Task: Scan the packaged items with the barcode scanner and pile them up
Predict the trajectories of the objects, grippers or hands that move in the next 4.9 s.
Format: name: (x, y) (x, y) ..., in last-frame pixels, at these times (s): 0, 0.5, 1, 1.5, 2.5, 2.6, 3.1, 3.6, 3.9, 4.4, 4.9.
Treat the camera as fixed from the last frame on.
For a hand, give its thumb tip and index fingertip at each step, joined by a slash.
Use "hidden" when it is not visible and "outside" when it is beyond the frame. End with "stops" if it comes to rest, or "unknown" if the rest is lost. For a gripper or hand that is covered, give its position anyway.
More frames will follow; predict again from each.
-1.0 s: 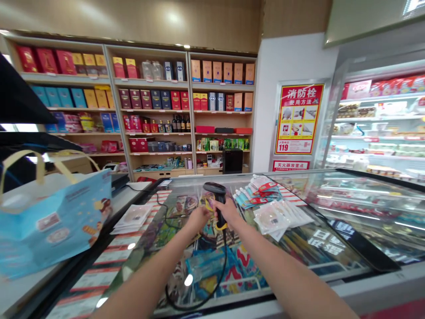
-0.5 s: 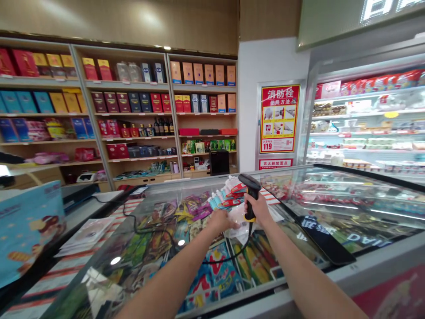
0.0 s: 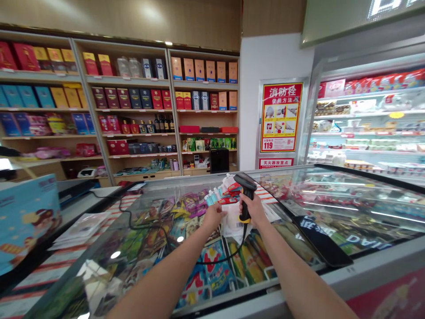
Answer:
black and yellow barcode scanner: (247, 193) (233, 208) (233, 211) (232, 210) (141, 229) (141, 231) (158, 219) (235, 206) (245, 203) (227, 211) (226, 215)
flat white plastic packet: (231, 216) (203, 196) (203, 196) (203, 196) (87, 229) (89, 229) (83, 228) stops
flat white plastic packet: hidden (229, 227) (229, 227) (229, 227) (229, 227) (229, 227) (229, 227) (227, 222) (232, 219) (200, 202) (197, 201)
left hand: (228, 212)/(222, 212) (197, 192)/(197, 194) (198, 191)/(198, 193) (196, 192)/(197, 194) (84, 219)/(87, 219) (80, 223)/(86, 222) (133, 211)/(134, 209) (231, 233)/(224, 219) (228, 222)/(223, 217) (196, 195)/(195, 197) (193, 195)/(195, 196)
right hand: (238, 194)/(243, 196) (225, 209)/(231, 210) (224, 213)/(232, 216) (223, 213)/(230, 214) (127, 234)/(141, 235) (126, 235)/(140, 234) (143, 222)/(154, 223) (224, 207)/(231, 211) (235, 202)/(241, 205) (218, 214)/(224, 214) (217, 219)/(226, 218)

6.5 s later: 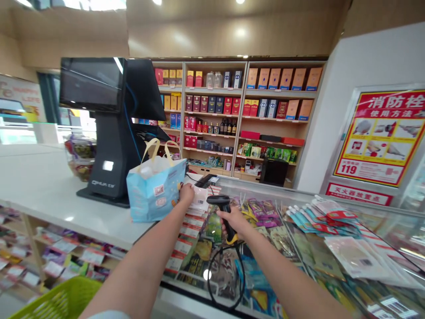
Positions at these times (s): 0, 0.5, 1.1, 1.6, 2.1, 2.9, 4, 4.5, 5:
black and yellow barcode scanner: (224, 212) (232, 212) (335, 223) (353, 228) (344, 234) (339, 237) (262, 213) (225, 209) (249, 212)
flat white plastic packet: (355, 257) (355, 257) (355, 257) (326, 239) (282, 209) (285, 211) (216, 199) (200, 200) (197, 197)
left hand: (191, 190)/(194, 189) (205, 189)/(206, 185) (320, 244)/(321, 245) (328, 236)/(318, 231) (271, 197)/(269, 199) (273, 199)/(272, 200) (209, 188)/(209, 190) (193, 189)/(195, 188) (222, 189)/(222, 189)
right hand: (214, 213)/(221, 214) (223, 213)/(229, 215) (322, 220)/(327, 225) (341, 223)/(344, 228) (333, 234)/(338, 237) (329, 238)/(336, 243) (253, 214)/(258, 216) (215, 210)/(222, 211) (241, 212)/(245, 215)

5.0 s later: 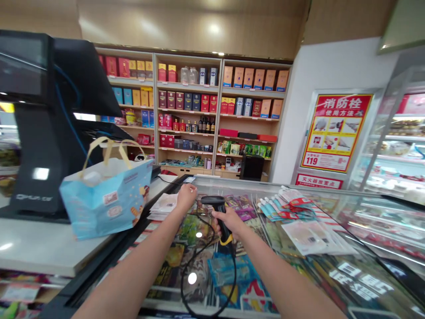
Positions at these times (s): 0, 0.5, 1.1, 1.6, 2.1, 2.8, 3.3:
black and yellow barcode scanner: (219, 212) (295, 214) (305, 218) (301, 223) (301, 224) (298, 225) (253, 214)
flat white plastic packet: (306, 237) (287, 221) (284, 218) (267, 204) (266, 204) (263, 204) hidden
left hand: (195, 191)/(195, 191) (282, 228)/(277, 225) (273, 207)/(271, 205) (250, 196)/(251, 198) (249, 196)/(250, 198) (247, 196)/(248, 197) unknown
right hand: (210, 213)/(215, 215) (285, 213)/(290, 218) (296, 217)/(300, 219) (292, 223)/(298, 226) (292, 226)/(297, 227) (289, 225)/(293, 228) (244, 215)/(250, 217)

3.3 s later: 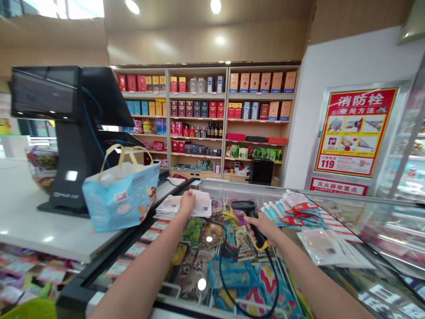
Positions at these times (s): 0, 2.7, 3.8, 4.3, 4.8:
black and yellow barcode scanner: (251, 217) (291, 217) (292, 225) (284, 225) (236, 216)
flat white plastic packet: (321, 246) hidden (258, 205) (228, 203) (200, 201)
right hand: (242, 218)/(248, 220) (282, 216)/(284, 217) (282, 226)/(289, 229) (274, 224)/(280, 228) (226, 216)/(233, 220)

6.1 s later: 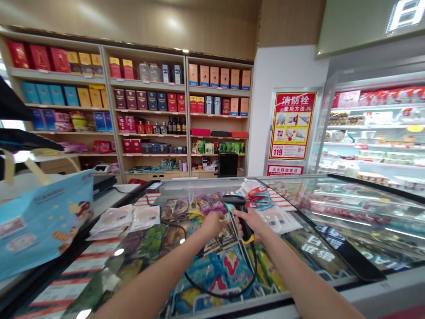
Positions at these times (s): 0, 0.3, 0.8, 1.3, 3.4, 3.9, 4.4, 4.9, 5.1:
black and yellow barcode scanner: (240, 211) (255, 208) (258, 210) (258, 210) (244, 217) (192, 226) (204, 222) (245, 220) (268, 216)
flat white plastic packet: (274, 221) (274, 221) (274, 221) (274, 216) hidden (145, 217) (145, 219) (146, 215) (146, 215)
left hand: (224, 222)/(224, 222) (250, 229)/(249, 223) (253, 222)/(251, 217) (247, 209)/(251, 218) unknown
right hand: (231, 211)/(237, 215) (246, 208)/(251, 213) (249, 210)/(253, 215) (251, 210)/(254, 215) (237, 218)/(242, 221) (182, 230)/(191, 227) (194, 224)/(202, 226) (235, 219)/(240, 223) (259, 216)/(262, 218)

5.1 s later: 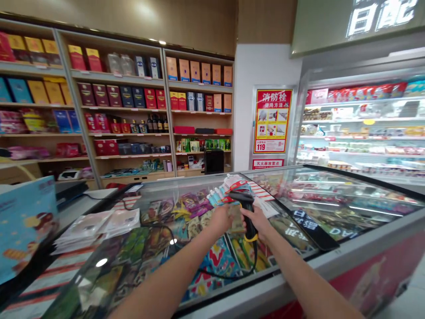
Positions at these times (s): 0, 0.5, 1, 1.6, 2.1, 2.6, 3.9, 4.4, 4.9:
black and yellow barcode scanner: (246, 208) (271, 202) (270, 204) (256, 213) (256, 216) (239, 215) (221, 193) (242, 197) (240, 199)
flat white plastic packet: (264, 208) (252, 205) (243, 196) (223, 195) (225, 196) (205, 194) (126, 217) stops
left hand: (233, 215)/(232, 211) (255, 217)/(245, 203) (238, 203)/(237, 203) (220, 201)/(219, 201) (220, 202)/(219, 201) (192, 195)/(191, 194) (197, 213)/(198, 212) unknown
right hand: (238, 209)/(242, 211) (261, 200)/(265, 204) (261, 202)/(266, 206) (249, 213)/(250, 214) (248, 214)/(250, 217) (230, 217)/(237, 219) (212, 195)/(217, 197) (235, 199)/(235, 205) (233, 202)/(234, 207)

